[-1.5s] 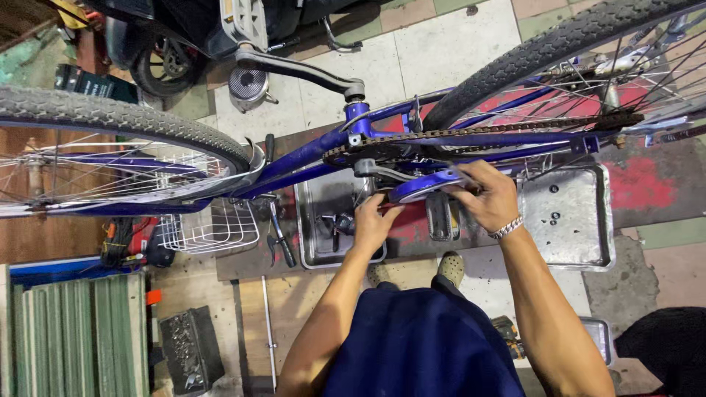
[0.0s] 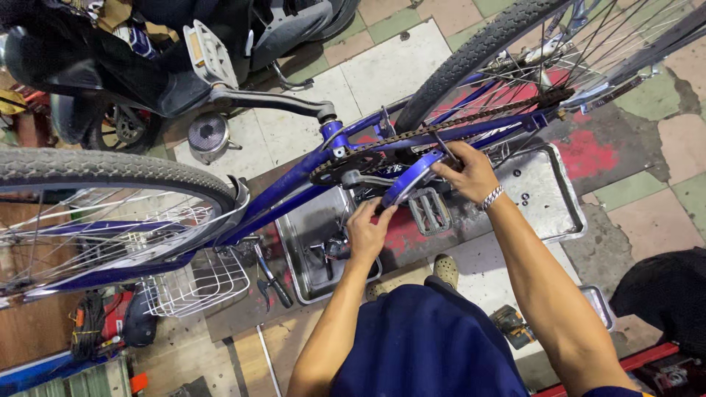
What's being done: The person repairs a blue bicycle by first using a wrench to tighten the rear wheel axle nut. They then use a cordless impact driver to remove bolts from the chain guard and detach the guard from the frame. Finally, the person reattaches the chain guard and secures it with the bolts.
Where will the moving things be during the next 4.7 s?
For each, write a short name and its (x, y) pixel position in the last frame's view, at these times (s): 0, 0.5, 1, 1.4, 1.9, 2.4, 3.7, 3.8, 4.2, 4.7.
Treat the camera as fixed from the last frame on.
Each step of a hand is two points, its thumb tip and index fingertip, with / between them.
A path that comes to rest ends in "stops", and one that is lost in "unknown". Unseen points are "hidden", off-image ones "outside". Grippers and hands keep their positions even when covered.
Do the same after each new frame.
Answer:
blue chain guard: (410, 178) (408, 188) (433, 180) (432, 164) (377, 178) (391, 175) (396, 167) stops
silver wrench: (446, 149) (435, 166) (438, 180) (439, 189) (390, 203) hidden (474, 158) (474, 159) stops
left hand: (393, 208)/(382, 200) (393, 219)/(386, 211) (431, 190)/(428, 170) (431, 174)/(427, 156) (367, 191)/(361, 172) (333, 208)/(325, 193) (345, 197)/(315, 190) (344, 197)/(311, 189) (346, 195)/(301, 180) (346, 192)/(310, 167)
right hand: (432, 168)/(440, 154) (428, 182)/(440, 170) (408, 182)/(400, 183) (423, 184)/(405, 173) (378, 188)/(363, 194) (430, 185)/(414, 184) (455, 147)/(447, 155) (453, 147)/(446, 157) (451, 147)/(444, 157) (447, 152)/(437, 160)

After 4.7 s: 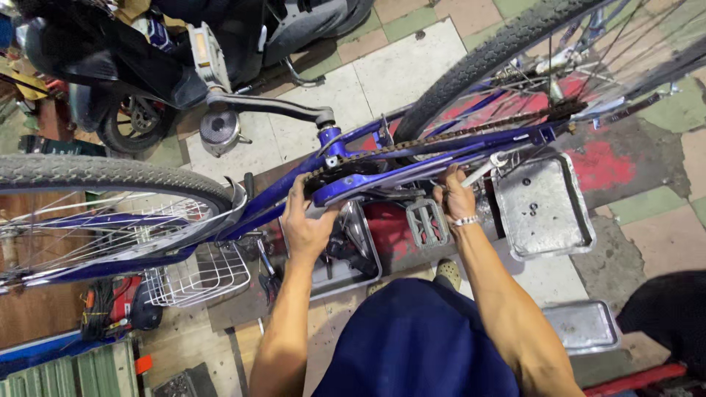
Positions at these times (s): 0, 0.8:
blue chain guard: (395, 175) (414, 190)
left hand: (343, 199)/(307, 172) (377, 216)/(350, 203)
right hand: (453, 160)/(443, 168) (465, 170)/(447, 178)

